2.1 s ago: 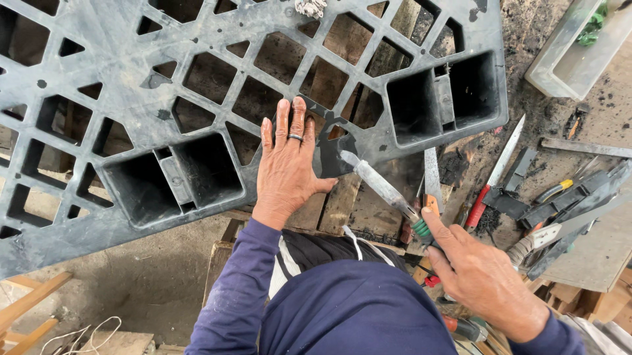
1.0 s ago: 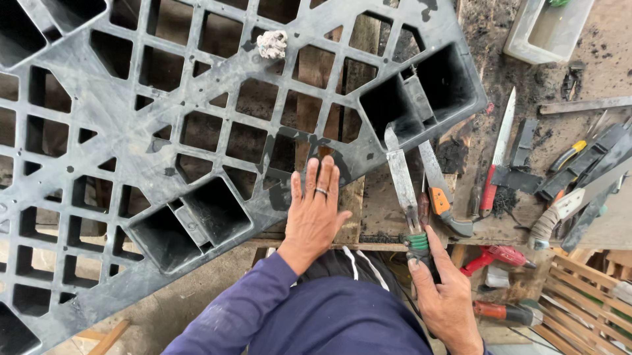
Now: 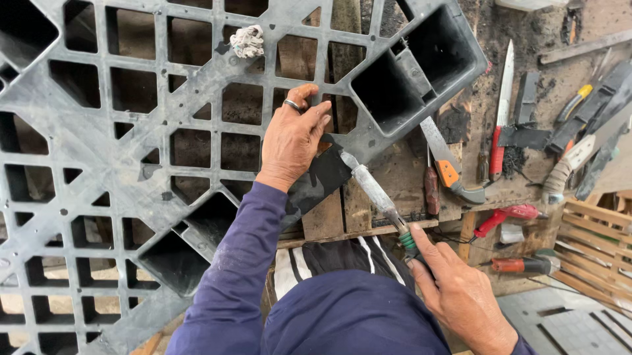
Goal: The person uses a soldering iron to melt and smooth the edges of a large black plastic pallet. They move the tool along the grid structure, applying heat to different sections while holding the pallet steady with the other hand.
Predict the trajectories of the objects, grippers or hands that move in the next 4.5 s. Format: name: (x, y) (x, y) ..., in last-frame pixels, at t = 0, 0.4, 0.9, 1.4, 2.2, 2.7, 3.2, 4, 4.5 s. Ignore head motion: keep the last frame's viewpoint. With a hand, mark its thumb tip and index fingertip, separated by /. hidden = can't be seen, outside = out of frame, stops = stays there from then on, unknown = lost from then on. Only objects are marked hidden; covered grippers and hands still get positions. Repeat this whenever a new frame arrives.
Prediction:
soldering iron with green handle: (394, 217) (382, 222) (372, 225) (370, 224) (371, 232) (382, 229) (379, 235) (391, 221) (388, 231)
left hand: (327, 121)/(329, 107) (328, 115)/(329, 102) (329, 113)/(329, 99) (330, 110)/(330, 97) (331, 110)/(330, 96) (332, 111)/(331, 96) (336, 140)/(331, 106) (331, 137)/(331, 107) (332, 146)/(332, 106)
right hand: (413, 267)/(415, 219) (398, 274)/(404, 227) (383, 275)/(391, 231) (379, 272)/(388, 230) (382, 281)/(391, 233) (391, 279)/(401, 230) (390, 286)/(397, 235) (406, 273)/(410, 217) (400, 285)/(408, 235)

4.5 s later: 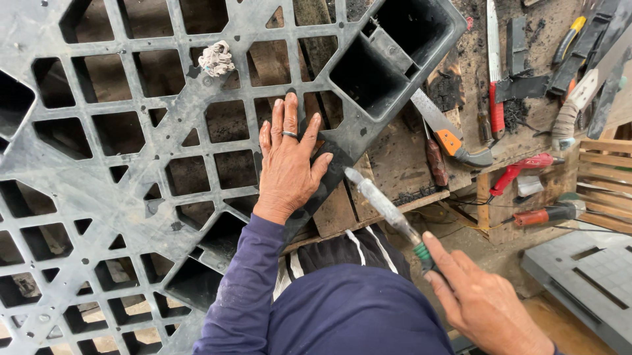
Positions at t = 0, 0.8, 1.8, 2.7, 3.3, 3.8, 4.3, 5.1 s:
soldering iron with green handle: (405, 227) (401, 234) (403, 218) (403, 218) (419, 218) (425, 217) (419, 236) (410, 235)
left hand: (329, 156)/(317, 117) (327, 151)/(315, 115) (327, 152)/(316, 115) (323, 151)/(315, 115) (363, 224)/(326, 186) (367, 259)/(357, 244) (330, 241)/(272, 229) (329, 236)/(275, 219)
right hand: (430, 278)/(425, 227) (420, 281)/(420, 232) (427, 272)/(423, 218) (428, 269)/(426, 218) (444, 265)/(442, 224) (462, 254)/(450, 215) (458, 265)/(441, 231) (443, 261)/(429, 230)

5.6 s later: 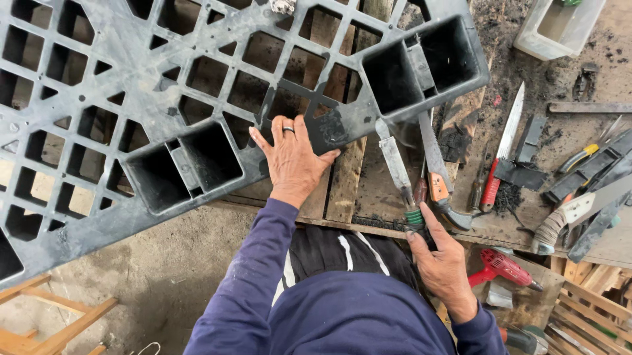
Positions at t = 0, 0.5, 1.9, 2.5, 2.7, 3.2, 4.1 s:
soldering iron with green handle: (408, 196) (386, 198) (396, 203) (383, 200) (379, 190) (430, 155) (421, 148)
left hand: (338, 154)/(300, 118) (332, 160)/(307, 117) (329, 157)/(303, 104) (326, 161)/(307, 116) (327, 162)/(305, 114) (314, 61)/(285, 31) (318, 65)/(281, 30)
right hand: (409, 235)/(422, 204) (402, 243)/(406, 203) (403, 246)/(412, 215) (395, 242)/(402, 205) (391, 232)/(397, 192) (465, 201)/(469, 165) (492, 189)/(457, 146)

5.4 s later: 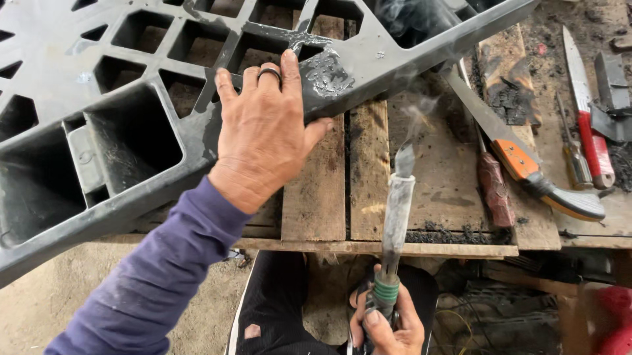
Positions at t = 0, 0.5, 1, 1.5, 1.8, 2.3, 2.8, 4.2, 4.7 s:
soldering iron with green handle: (391, 258) (378, 264) (383, 260) (369, 263) (357, 256) (350, 254) (339, 250) (344, 253) (334, 247)
large black plastic pallet: (202, 69) (201, 72) (202, 78) (186, 76) (205, 76) (207, 81) (209, 82) (212, 82) (221, 77)
left hand: (326, 129)/(282, 54) (287, 163)/(280, 69) (316, 171)/(277, 119) (310, 159)/(260, 128) (309, 176)/(265, 119) (276, 150)/(271, 110) (276, 148)/(272, 112) stops
right hand: (370, 314)/(380, 274) (364, 315)/(381, 278) (365, 310)/(368, 280) (347, 306)/(367, 273) (355, 294)/(358, 273) (348, 291)/(354, 268) (336, 284)/(347, 265) (339, 286)/(341, 277) (331, 282)/(341, 262)

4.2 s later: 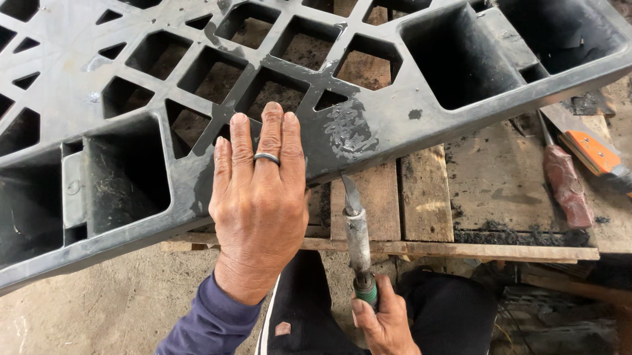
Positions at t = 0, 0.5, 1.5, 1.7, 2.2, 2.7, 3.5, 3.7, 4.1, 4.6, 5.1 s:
soldering iron with green handle: (361, 264) (351, 257) (363, 267) (360, 265) (357, 264) (355, 263) (361, 265) (368, 268) (361, 266) (361, 268) (374, 287)
large black plastic pallet: (217, 84) (228, 77) (216, 86) (217, 86) (220, 88) (217, 87) (216, 89) (218, 88) (220, 87) (222, 86) (224, 102)
left hand: (293, 154)/(287, 113) (288, 151)/(285, 112) (293, 153)/(287, 112) (294, 152)/(288, 113) (294, 156)/(289, 116) (292, 153)/(288, 113) (294, 152)/(287, 114) (293, 152)/(289, 112) (298, 156)/(291, 114) (299, 156)/(293, 115) (289, 173)/(287, 141)
right hand: (355, 301)/(358, 290) (346, 296)/(358, 273) (357, 304)/(357, 292) (355, 301)/(355, 291) (349, 301)/(355, 294) (346, 297)/(353, 290) (356, 297)/(357, 292) (358, 302)/(360, 293) (355, 299)/(357, 287) (361, 311)/(362, 283) (375, 328)/(359, 300)

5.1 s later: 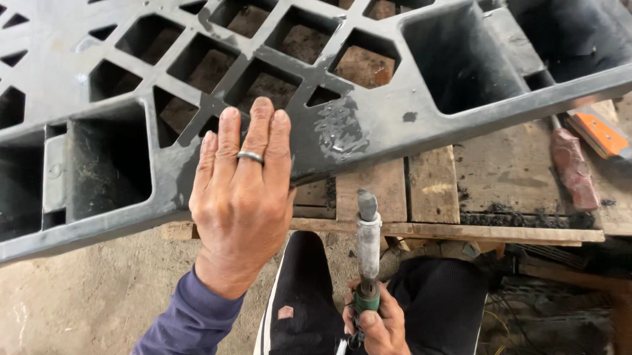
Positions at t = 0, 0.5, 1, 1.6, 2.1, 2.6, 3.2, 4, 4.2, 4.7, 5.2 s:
soldering iron with green handle: (368, 271) (353, 248) (358, 245) (354, 242) (352, 244) (355, 242) (356, 246) (349, 248) (357, 248) (357, 246) (354, 250)
left hand: (281, 150)/(278, 116) (289, 152)/(283, 110) (294, 148)/(284, 111) (292, 149)/(285, 112) (289, 149)/(285, 112) (288, 146)/(285, 111) (292, 146)/(287, 111) (288, 151)/(289, 113) (289, 147)/(287, 113) (284, 143)/(284, 111) (294, 166)/(288, 113)
right hand: (367, 310)/(353, 283) (359, 278)/(341, 263) (365, 273)/(350, 254) (361, 270)/(343, 258) (358, 268)/(343, 258) (359, 267)/(345, 254) (362, 270)/(346, 262) (357, 274)/(344, 264) (361, 272)/(347, 266) (363, 270)/(346, 261) (361, 271)/(344, 261)

